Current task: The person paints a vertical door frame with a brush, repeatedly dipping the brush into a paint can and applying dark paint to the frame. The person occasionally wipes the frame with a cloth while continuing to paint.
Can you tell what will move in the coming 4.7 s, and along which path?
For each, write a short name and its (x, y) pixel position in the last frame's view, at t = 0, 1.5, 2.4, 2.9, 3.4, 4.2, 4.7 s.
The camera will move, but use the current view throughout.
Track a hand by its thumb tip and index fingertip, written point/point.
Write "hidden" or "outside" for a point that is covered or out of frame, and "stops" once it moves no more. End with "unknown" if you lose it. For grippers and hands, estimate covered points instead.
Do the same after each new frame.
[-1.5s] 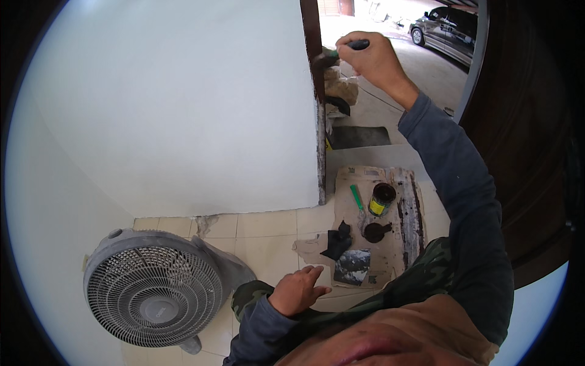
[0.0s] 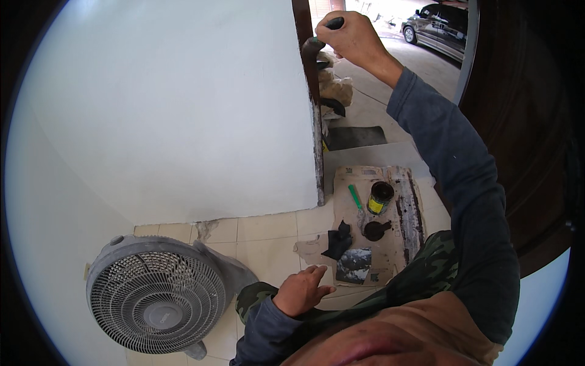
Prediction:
green-handled paintbrush: (322, 37) (320, 14) (317, 0) outside outside (326, 14) (337, 33)
right hand: (318, 27)/(320, 32) (317, 4)/(317, 12) outside outside outside outside (337, 39)/(336, 26)

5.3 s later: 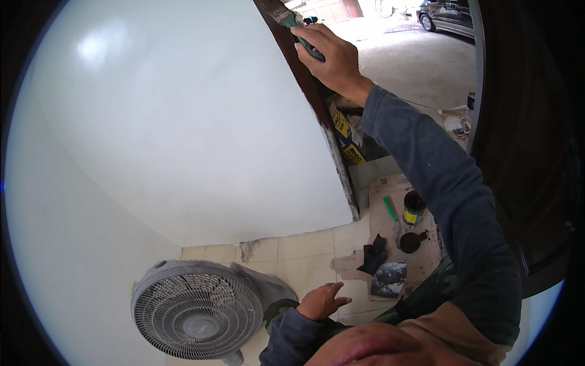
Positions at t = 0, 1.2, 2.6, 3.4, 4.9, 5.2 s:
green-handled paintbrush: (297, 31) (303, 48) (318, 78) (323, 92) (337, 131) (340, 138)
right hand: (298, 46)/(295, 30) (309, 67)/(303, 52) (324, 95)/(320, 82) (331, 110)/(325, 98) (343, 146)/(338, 135) (347, 156)/(343, 145)

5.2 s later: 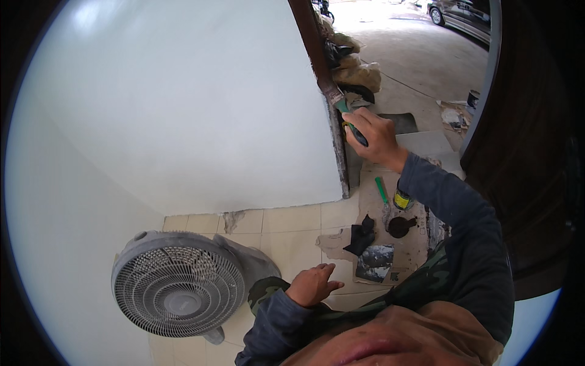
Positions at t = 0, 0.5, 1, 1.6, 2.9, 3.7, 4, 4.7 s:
green-handled paintbrush: (344, 110) (358, 114) (407, 138) (420, 145) (413, 151) (417, 149) (414, 150) (417, 144)
black cloth: (360, 236) (360, 236) (360, 236) (357, 237) (312, 183) (291, 71) (296, 74) (334, 141)
left hand: (341, 283)/(332, 268) (340, 286)/(330, 272) (344, 272)/(339, 260) (343, 241)/(337, 239) (296, 169)/(297, 177) (292, 87)/(302, 62) (295, 90)/(307, 67) (327, 139)/(335, 131)
right hand: (350, 129)/(347, 117) (359, 117)/(359, 111) (417, 140)/(411, 139) (441, 147)/(427, 143) (435, 148)/(422, 148) (438, 147)/(426, 148) (434, 147)/(421, 147) (441, 147)/(428, 144)

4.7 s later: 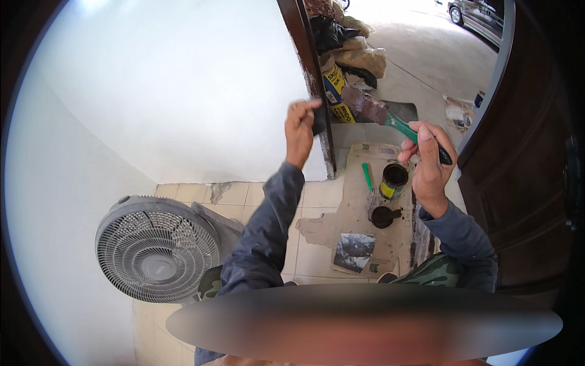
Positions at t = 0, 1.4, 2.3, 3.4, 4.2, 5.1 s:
green-handled paintbrush: (397, 123) (415, 158) (401, 172) (410, 181) (412, 177) (464, 136)
black cloth: (317, 117) (334, 207) (318, 225) stops
left hand: (309, 114)/(318, 106) (328, 200)/(330, 197) (336, 232)/(333, 219) (287, 266)/(285, 245) (291, 279)/(291, 256) (300, 297)/(300, 274)
right hand: (424, 129)/(410, 125) (417, 151)/(415, 153) (401, 169)/(404, 168) (416, 186)/(412, 183) (421, 178)/(421, 179) (482, 147)/(478, 145)

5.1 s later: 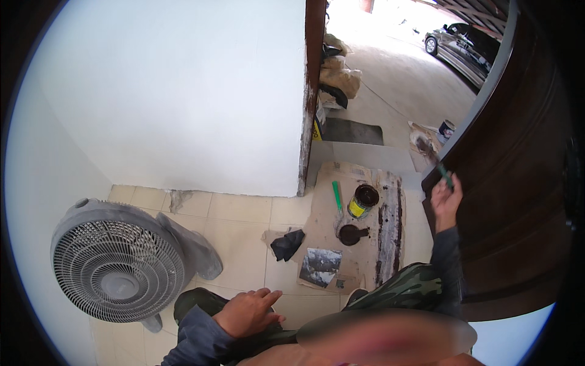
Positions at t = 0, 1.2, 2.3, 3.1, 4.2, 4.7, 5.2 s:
green-handled paintbrush: (438, 165) (336, 128) (324, 159) (339, 72) (335, 91) (331, 103) (328, 115)
right hand: (454, 175)/(450, 174) (345, 141)/(342, 132) (330, 165)/(331, 158) (344, 86)/(345, 75) (342, 104)/(341, 92) (337, 118)/(337, 108) (334, 128)/(334, 118)

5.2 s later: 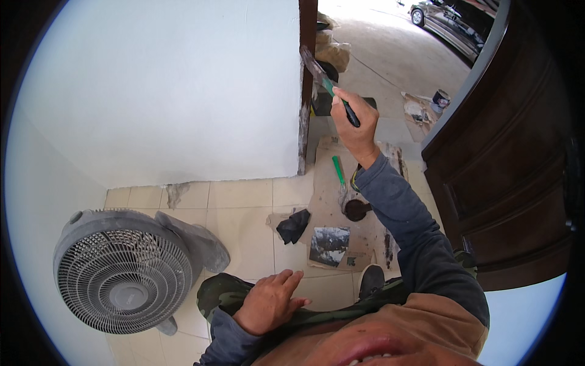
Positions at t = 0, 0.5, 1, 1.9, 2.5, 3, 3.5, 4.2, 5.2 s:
green-handled paintbrush: (330, 87) (327, 104) (325, 112) (322, 131) (333, 114) (334, 105) (336, 73) (329, 69) (332, 41)
right hand: (337, 101)/(336, 90) (332, 116)/(332, 107) (330, 124)/(330, 115) (327, 143)/(326, 135) (338, 119)/(337, 113) (340, 111)/(339, 106) (341, 72)/(340, 67) (329, 62)/(330, 61) (333, 33)/(332, 32)

